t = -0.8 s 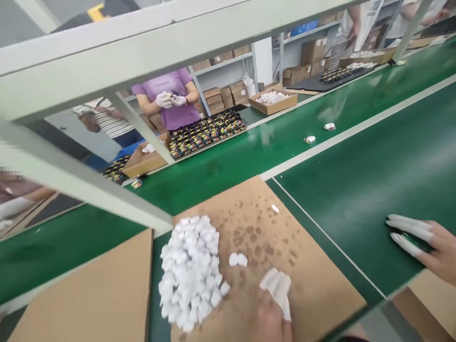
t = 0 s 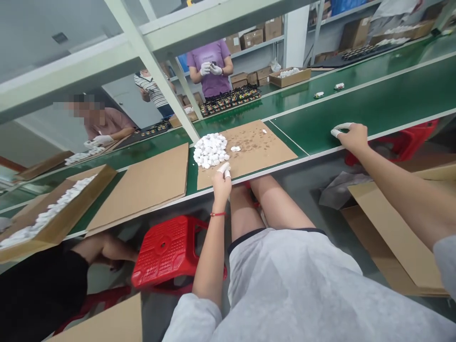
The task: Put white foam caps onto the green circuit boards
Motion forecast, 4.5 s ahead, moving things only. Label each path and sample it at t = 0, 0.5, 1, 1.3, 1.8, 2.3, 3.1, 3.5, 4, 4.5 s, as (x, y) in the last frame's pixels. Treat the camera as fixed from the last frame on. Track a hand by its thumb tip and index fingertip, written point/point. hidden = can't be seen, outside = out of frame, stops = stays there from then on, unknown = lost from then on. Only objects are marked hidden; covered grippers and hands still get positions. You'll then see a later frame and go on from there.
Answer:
green circuit board: (343, 131) (296, 121) (238, 117) (238, 122) (241, 135) (239, 138) (230, 128) (230, 129) (239, 141) (238, 144)
pair of white foam caps: (235, 149) (235, 149) (235, 149) (235, 149) (235, 149) (236, 152) (247, 137) (246, 139) (249, 127) (247, 134)
left hand: (226, 171)/(229, 163) (227, 171)/(227, 165) (236, 123)/(246, 123) (238, 127)/(246, 129) (239, 133)/(256, 143) (239, 137)/(253, 144) (232, 132)/(237, 131) (231, 135)/(235, 130) (246, 144)/(245, 142) (245, 149)/(243, 143)
right hand: (333, 127)/(334, 131) (286, 122)/(284, 121) (238, 132)/(226, 121) (244, 125)/(234, 122) (238, 153)/(228, 147) (243, 149)/(238, 151) (246, 136)/(242, 136) (245, 139)/(239, 134) (245, 123)/(244, 127) (243, 132)/(242, 137)

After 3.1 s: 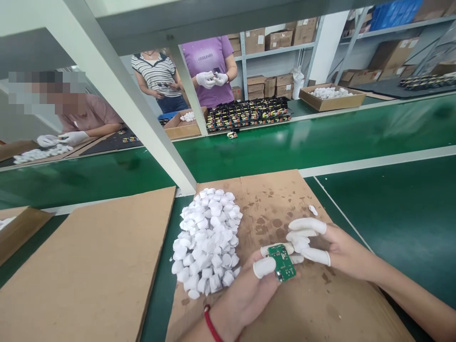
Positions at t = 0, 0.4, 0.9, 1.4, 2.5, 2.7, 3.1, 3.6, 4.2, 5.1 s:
green circuit board: (281, 262) (280, 262) (288, 269) (280, 264) (286, 259) (285, 258) (290, 272) (292, 279) (311, 305) (316, 309)
pair of white foam caps: (299, 243) (297, 248) (307, 224) (307, 254) (303, 255) (306, 248) (307, 279) (304, 277) (328, 323) (329, 312)
left hand: (279, 258)/(288, 246) (272, 248)/(286, 249) (305, 286)/(289, 247) (294, 278)/(284, 243) (286, 254)/(283, 236) (286, 261)/(289, 243) (305, 289)/(306, 267) (302, 294)/(307, 273) outside/(325, 307) (318, 312)/(321, 286)
right hand: (300, 249)/(286, 233) (297, 254)/(281, 230) (306, 222)/(294, 217) (305, 260)/(293, 255) (303, 259)/(296, 254) (311, 263)/(297, 238) (309, 294)/(299, 272) (312, 293)/(296, 266) outside/(289, 313) outside/(299, 301)

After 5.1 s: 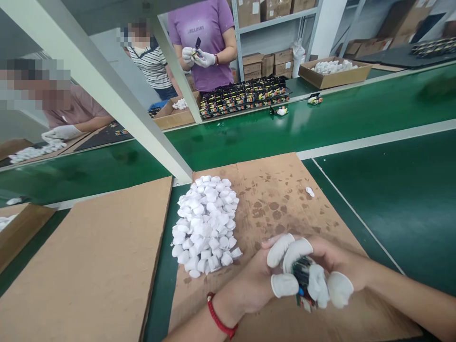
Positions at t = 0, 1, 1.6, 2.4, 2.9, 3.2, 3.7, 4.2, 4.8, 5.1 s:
green circuit board: (305, 283) (304, 272) (303, 269) (299, 262) (300, 263) (309, 276) (313, 277) (307, 264) (292, 264) (298, 271)
pair of white foam caps: (318, 285) (315, 280) (309, 265) (303, 256) (304, 262) (313, 281) (316, 285) (311, 268) (299, 268) (310, 278)
left hand: (307, 286)/(312, 262) (324, 304)/(306, 250) (313, 271)/(320, 270) (299, 256)/(316, 257) (299, 263)/(316, 267) (322, 301)/(323, 278) (324, 300)/(321, 287) (318, 287)/(316, 278) (292, 281)/(293, 242) (310, 303)/(304, 258)
right hand: (338, 318)/(289, 277) (307, 285)/(282, 262) (300, 284)/(291, 276) (296, 269)/(276, 255) (315, 301)/(276, 250) (332, 307)/(290, 283) (335, 320)/(297, 285) (304, 292)/(298, 283) (321, 228)/(284, 237) (315, 244)/(289, 252)

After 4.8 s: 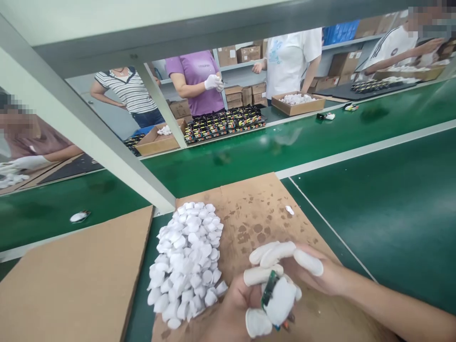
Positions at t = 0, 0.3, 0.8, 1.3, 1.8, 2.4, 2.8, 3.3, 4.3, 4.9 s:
green circuit board: (275, 297) (281, 304) (284, 303) (278, 295) (278, 301) (279, 297) (280, 305) (289, 311) (282, 298) (280, 300)
pair of white foam caps: (282, 300) (292, 310) (294, 310) (288, 299) (287, 302) (287, 299) (282, 304) (293, 318) (285, 289) (283, 290)
left hand: (275, 317)/(276, 270) (294, 341)/(287, 287) (306, 332)/(305, 331) (291, 328)/(282, 275) (290, 330)/(281, 279) (291, 330)/(278, 270) (296, 320)/(299, 295) outside/(295, 277) (288, 291)/(296, 281) (282, 288)/(296, 291)
right hand: (294, 254)/(263, 268) (290, 272)/(269, 284) (287, 280)/(273, 294) (284, 265)/(253, 265) (290, 283)/(251, 283) (287, 272)/(249, 281) (290, 308)/(258, 289) (300, 316)/(279, 320) (278, 309)/(264, 306) (281, 312)/(256, 296)

